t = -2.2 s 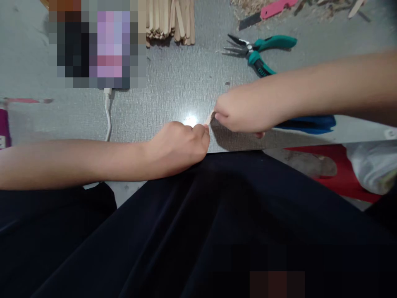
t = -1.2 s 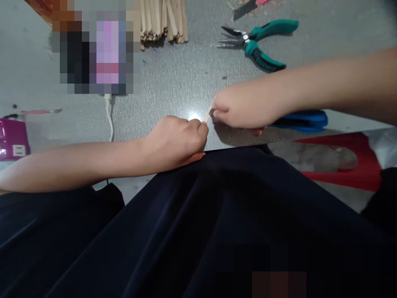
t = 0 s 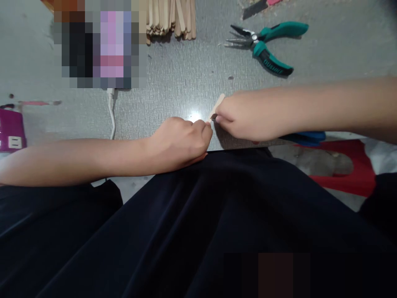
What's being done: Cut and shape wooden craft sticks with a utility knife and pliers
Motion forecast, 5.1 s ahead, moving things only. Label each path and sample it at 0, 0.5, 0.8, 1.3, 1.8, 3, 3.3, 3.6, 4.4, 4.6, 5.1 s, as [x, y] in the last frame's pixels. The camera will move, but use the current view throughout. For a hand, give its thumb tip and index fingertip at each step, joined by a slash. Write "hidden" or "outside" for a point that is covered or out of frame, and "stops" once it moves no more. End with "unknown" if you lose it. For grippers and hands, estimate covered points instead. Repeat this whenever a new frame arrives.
blue utility knife: hidden hidden hidden hidden [236, 72] [250, 130] [249, 134] [248, 137] [252, 122] [255, 122] [251, 125]
wooden craft stick: [216, 107] [209, 121] [208, 120] [218, 68] [206, 62] [217, 61] [217, 67] [217, 71] [218, 56] [219, 55] [219, 60]
left hand: [199, 143]/[198, 136] [200, 144]/[198, 138] [201, 146]/[197, 139] [208, 96]/[195, 114] [206, 88]/[191, 106] [230, 90]/[201, 111] [218, 96]/[201, 111] [219, 100]/[201, 113] [224, 85]/[205, 103] [225, 85]/[206, 103] [228, 89]/[207, 103]

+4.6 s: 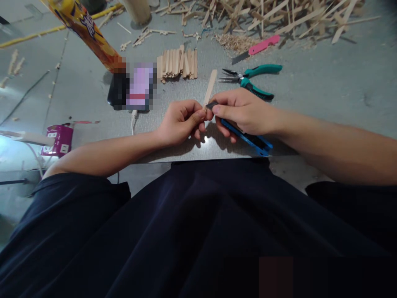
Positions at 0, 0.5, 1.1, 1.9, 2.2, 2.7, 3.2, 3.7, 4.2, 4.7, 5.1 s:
blue utility knife: [242, 135] [241, 138] [245, 133] [243, 130] [242, 129] [238, 124] [231, 131] [239, 112] [239, 112] [235, 133] [236, 133]
left hand: [213, 109]/[204, 121] [216, 111]/[205, 121] [216, 115]/[202, 124] [212, 106]/[201, 121] [216, 107]/[202, 122] [201, 113]/[191, 123] [205, 118]/[193, 125] [206, 110]/[198, 119] [205, 113]/[198, 119] [205, 105]/[192, 115] [202, 110]/[194, 118]
right hand: [199, 110]/[213, 120] [200, 113]/[214, 120] [200, 116]/[213, 124] [200, 111]/[212, 118] [201, 108]/[213, 117] [201, 103]/[220, 111] [193, 105]/[213, 110] [208, 75]/[226, 88] [203, 82]/[224, 88] [202, 101]/[211, 110] [202, 103]/[210, 111]

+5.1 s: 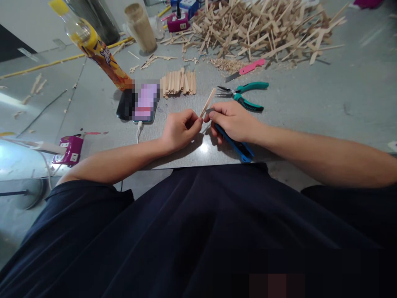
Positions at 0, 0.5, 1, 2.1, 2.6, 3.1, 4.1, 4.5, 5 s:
wooden craft stick: [208, 103] [210, 107] [209, 104] [211, 102] [210, 99] [211, 101] [212, 105] [216, 105] [208, 104]
left hand: [201, 121]/[194, 128] [201, 123]/[197, 129] [203, 120]/[196, 129] [209, 116]/[198, 127] [206, 113]/[196, 126] [208, 113]/[196, 127] [210, 118]/[191, 130] [211, 114]/[191, 129] [205, 124]/[201, 132]
right hand: [200, 115]/[207, 122] [212, 122]/[207, 125] [209, 120]/[207, 125] [199, 114]/[207, 124] [201, 114]/[209, 123] [202, 115]/[211, 125] [208, 122]/[214, 132] [195, 120]/[212, 128] [200, 119]/[211, 129]

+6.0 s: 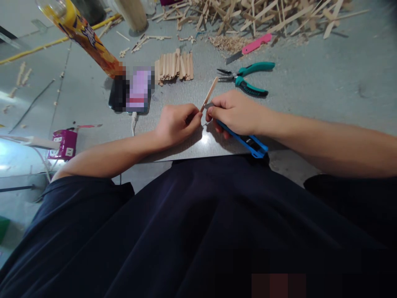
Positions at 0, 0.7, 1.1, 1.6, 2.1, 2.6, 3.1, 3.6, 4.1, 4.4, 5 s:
blue utility knife: [237, 137] [239, 130] [238, 125] [235, 131] [235, 129] [235, 124] [232, 126] [231, 129] stops
wooden craft stick: [208, 94] [210, 86] [208, 88] [210, 85] [213, 84] [208, 84] [209, 87] [209, 91] [214, 94] [212, 93] [210, 88]
left hand: [199, 116]/[195, 123] [208, 106]/[198, 118] [208, 108]/[197, 117] [210, 107]/[200, 118] [208, 107]/[201, 119] [206, 104]/[199, 115] [202, 115]/[198, 120] [204, 117]/[201, 120] [203, 117]/[199, 123] [203, 112]/[198, 121] [206, 100]/[194, 114]
right hand: [198, 113]/[209, 122] [194, 107]/[210, 116] [200, 96]/[212, 109] [199, 112]/[209, 121] [199, 109]/[210, 116] [202, 101]/[216, 110] [199, 111]/[211, 108] [203, 111]/[211, 111] [191, 109]/[208, 111] [199, 108]/[211, 111] [195, 102]/[205, 107]

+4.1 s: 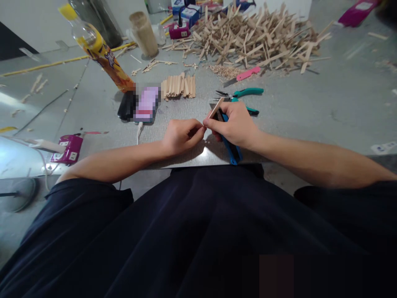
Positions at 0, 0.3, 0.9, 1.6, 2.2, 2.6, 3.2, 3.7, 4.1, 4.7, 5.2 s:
wooden craft stick: [213, 111] [212, 110] [210, 106] [205, 102] [207, 107] [209, 105] [209, 105] [211, 108] stops
left hand: [203, 129]/[200, 135] [203, 125]/[199, 133] [207, 115]/[195, 127] [205, 115]/[198, 127] [200, 122]/[199, 132] [205, 115]/[198, 130] [204, 117]/[198, 129] [202, 119]/[201, 131] [203, 119]/[201, 132] [206, 114]/[202, 132] [209, 118]/[202, 132]
right hand: [194, 122]/[208, 125] [200, 122]/[211, 124] [197, 117]/[205, 121] [206, 104]/[212, 116] [204, 120]/[203, 127] [203, 121]/[203, 129] [205, 119]/[204, 126] [203, 123]/[204, 132] [204, 122]/[205, 130] [204, 125]/[209, 133] [205, 124]/[208, 132]

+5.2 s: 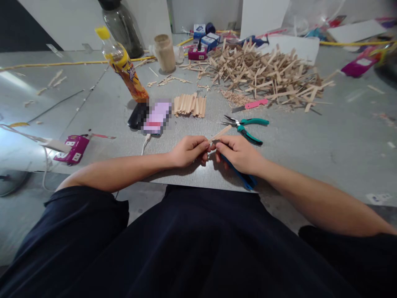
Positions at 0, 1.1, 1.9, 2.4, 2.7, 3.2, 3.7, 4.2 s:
blue utility knife: [234, 168] [235, 165] [236, 167] [236, 166] [237, 164] [235, 164] [238, 155] [233, 160]
wooden craft stick: [221, 134] [220, 137] [221, 140] [226, 139] [225, 137] [220, 137] [209, 139] [203, 138]
left hand: [217, 144]/[207, 153] [219, 147]/[208, 154] [221, 147]/[209, 155] [221, 147]/[210, 154] [221, 147]/[210, 153] [221, 150]/[211, 154] [200, 134]/[192, 143] [188, 116]/[189, 106]
right hand: [211, 147]/[214, 155] [210, 144]/[217, 153] [211, 146]/[218, 155] [212, 143]/[221, 155] [213, 139]/[222, 154] [211, 140]/[220, 153] [217, 127]/[223, 138] [210, 132]/[216, 142]

